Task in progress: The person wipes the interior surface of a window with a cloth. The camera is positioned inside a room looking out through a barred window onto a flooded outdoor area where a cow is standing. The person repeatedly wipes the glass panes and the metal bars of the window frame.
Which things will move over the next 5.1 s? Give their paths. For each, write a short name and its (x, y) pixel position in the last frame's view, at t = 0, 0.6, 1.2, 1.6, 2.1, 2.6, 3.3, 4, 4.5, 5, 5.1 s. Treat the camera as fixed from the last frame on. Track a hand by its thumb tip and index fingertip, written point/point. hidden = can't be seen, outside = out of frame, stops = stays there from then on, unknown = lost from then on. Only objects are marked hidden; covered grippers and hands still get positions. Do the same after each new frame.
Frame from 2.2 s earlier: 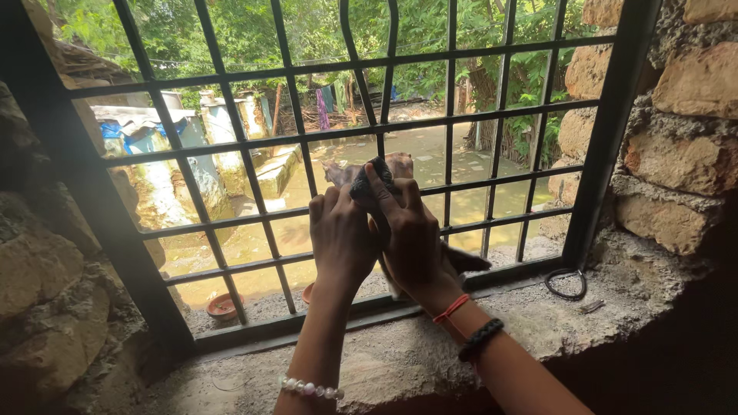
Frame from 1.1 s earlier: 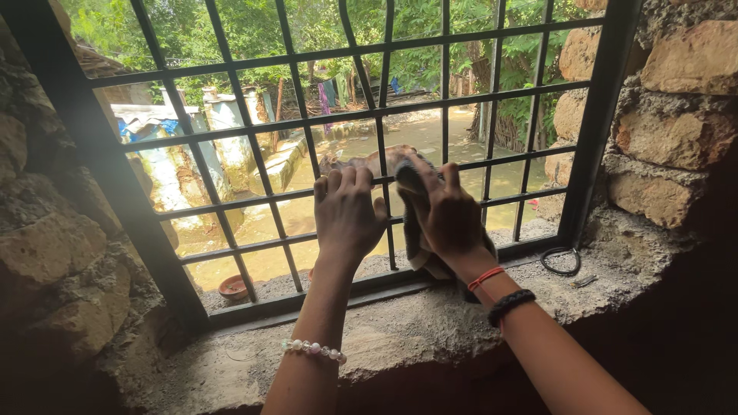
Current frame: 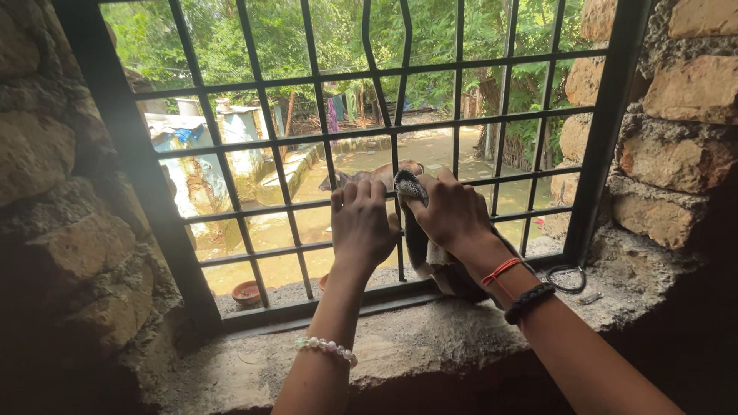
dark checkered cloth: (432, 244) (420, 235) (432, 245) (405, 168) (401, 193) (376, 207) (314, 227) (286, 222) (271, 221) (234, 208) (240, 222)
left hand: (393, 216)/(377, 186) (389, 214)/(377, 177) (389, 215)/(376, 182) (388, 219)/(378, 186) (326, 164)/(321, 152) (302, 146)/(293, 135) (250, 184)/(227, 137) (226, 200)/(179, 146) (213, 168)/(169, 125) (183, 196)/(133, 158) (183, 188)/(118, 143)
right hand: (407, 199)/(419, 183) (384, 172)/(404, 172) (387, 184)/(416, 175) (371, 127)/(384, 94) (347, 132)/(353, 103) (327, 143)/(336, 117) (265, 139)/(283, 130) (251, 146)/(262, 133) (206, 170)/(195, 142) (132, 157)/(129, 140) (159, 165)/(161, 152)

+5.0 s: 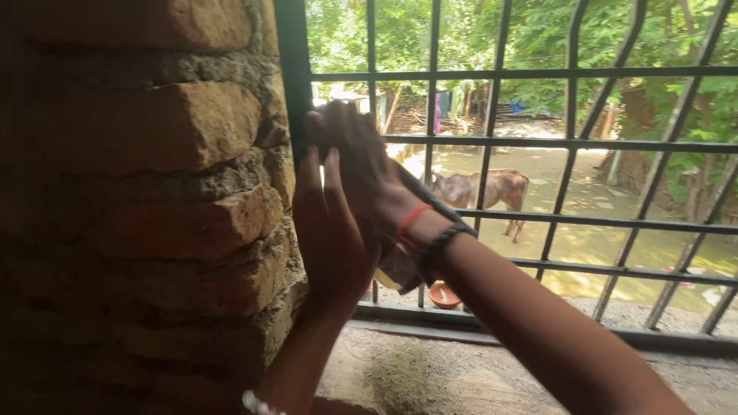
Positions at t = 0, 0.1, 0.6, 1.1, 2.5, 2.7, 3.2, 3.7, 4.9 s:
dark checkered cloth: (392, 213) (397, 230) (509, 239) (643, 255) outside outside outside outside outside
left hand: (364, 198)/(335, 156) (363, 189)/(325, 139) (480, 202)/(479, 128) (488, 206)/(505, 140) (627, 207)/(633, 145) (627, 207)/(637, 143) (625, 210)/(640, 147) (634, 210)/(648, 145) (711, 112)/(730, 27)
right hand: (316, 150)/(320, 134) (337, 160)/(344, 150) (487, 174)/(496, 148) (643, 172)/(646, 150) outside outside outside outside outside

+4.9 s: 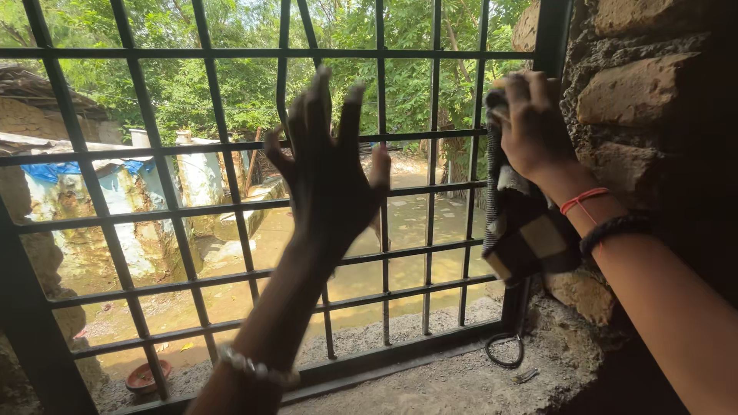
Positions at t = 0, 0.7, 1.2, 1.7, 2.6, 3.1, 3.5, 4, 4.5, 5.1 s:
dark checkered cloth: (525, 202) (479, 213) (476, 216) (440, 220) (409, 218) (427, 220) (427, 217) (434, 223) (267, 252) (304, 247)
left hand: (377, 154)/(350, 91) (343, 148)/(311, 98) (377, 143)/(366, 133) (358, 153)/(357, 125) (365, 161)/(354, 133) (365, 166)/(360, 126) (362, 169)/(356, 130) (254, 174)/(223, 132) (250, 178)/(227, 142) (173, 188)/(120, 120)
right hand: (499, 109)/(500, 78) (484, 132)/(480, 111) (472, 130)/(473, 117) (423, 141)/(423, 120) (393, 125)/(395, 112) (399, 129)/(407, 114) (400, 127)/(406, 112) (397, 130)/(407, 115) (233, 157)/(224, 132) (261, 151)/(261, 133)

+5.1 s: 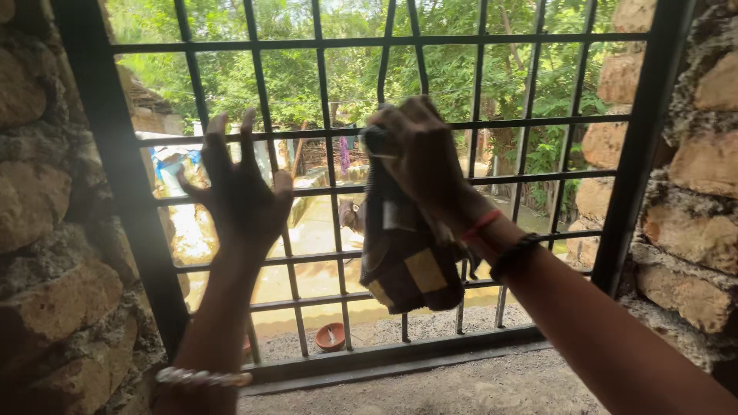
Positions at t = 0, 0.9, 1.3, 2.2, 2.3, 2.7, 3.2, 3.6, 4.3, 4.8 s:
dark checkered cloth: (406, 231) (386, 230) (323, 251) (254, 252) (232, 265) (237, 251) (187, 257) (232, 246) (294, 267) (294, 292)
left hand: (290, 172)/(256, 109) (286, 177)/(248, 124) (287, 180)/(260, 126) (239, 129)/(236, 94) (233, 147)/(235, 105) (233, 143)/(244, 102) (200, 157)/(209, 124) (246, 151)/(258, 122) (282, 151)/(287, 133) (295, 165)/(303, 155)
right hand: (368, 139)/(372, 121) (337, 145)/(333, 130) (269, 155)/(261, 131) (240, 92)/(274, 68) (238, 127)/(277, 73) (288, 192)/(297, 126) (283, 200)/(294, 125) (289, 204)/(295, 127) (296, 205)/(298, 117) (368, 233)/(386, 160)

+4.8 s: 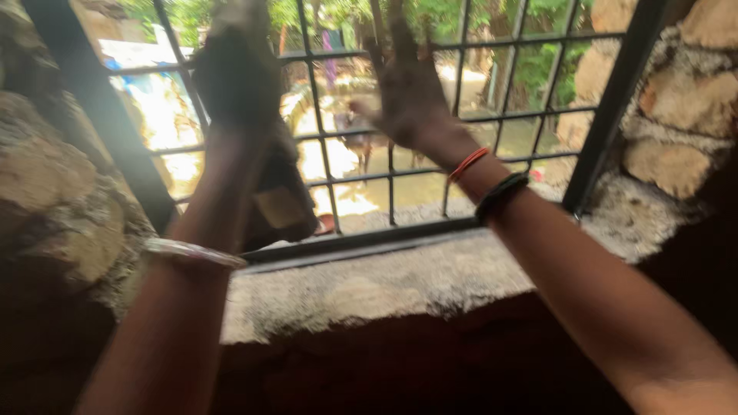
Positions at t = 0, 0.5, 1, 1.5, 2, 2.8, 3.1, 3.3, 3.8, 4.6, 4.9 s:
dark checkered cloth: (271, 167) (332, 226) (354, 237) (362, 233) (367, 226) (363, 240) (352, 234) (366, 230) (353, 250) (361, 259) (362, 258)
left hand: (252, 10)/outside (323, 134)/(334, 120) (350, 149)/(347, 123) (357, 147)/(359, 116) (388, 145)/(379, 116) (374, 143)/(374, 114) (359, 139)/(354, 118) (405, 155)/(395, 112) (347, 189)/(344, 158) (366, 188)/(362, 164) (393, 184)/(388, 161)
right hand: (350, 109)/(363, 8) (383, 168)/(387, 113) (388, 175)/(398, 115) (391, 173)/(410, 115) (398, 156)/(410, 109) (395, 169)/(414, 113) (394, 171)/(414, 115) (402, 152)/(414, 110) (395, 174)/(417, 109) (397, 173)/(417, 110) (401, 172)/(417, 111)

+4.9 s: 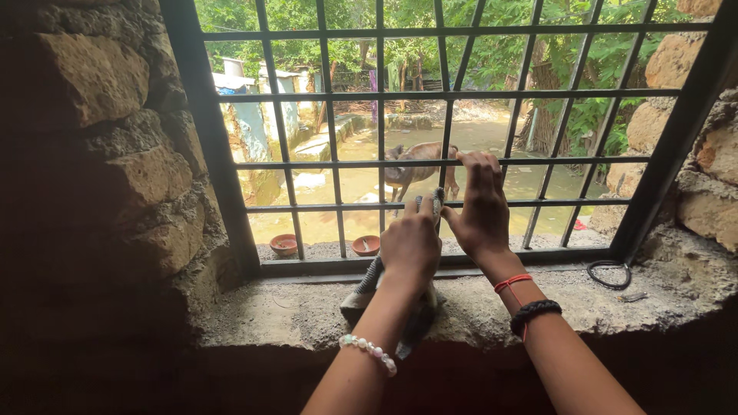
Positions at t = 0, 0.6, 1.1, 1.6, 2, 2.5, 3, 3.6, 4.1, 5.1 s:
dark checkered cloth: (394, 288) (389, 290) (398, 295) (355, 290) (380, 283) (361, 294) (367, 292) (381, 291) (349, 301) (371, 295)
left hand: (431, 221)/(429, 199) (406, 226)/(403, 202) (420, 225)/(424, 202) (388, 225)/(390, 209) (424, 224)/(428, 197) (393, 232)/(393, 203) (407, 231)/(413, 201) (433, 232)/(433, 198) (377, 234)/(388, 206) (405, 239)/(409, 202)
right hand: (440, 210)/(462, 156) (438, 210)/(464, 155) (439, 211)/(461, 154) (439, 210)/(461, 156) (442, 206)/(461, 154) (444, 211)/(463, 161) (444, 211)/(460, 162) (449, 227)/(462, 156) (451, 235)/(458, 163) (449, 228)/(460, 159)

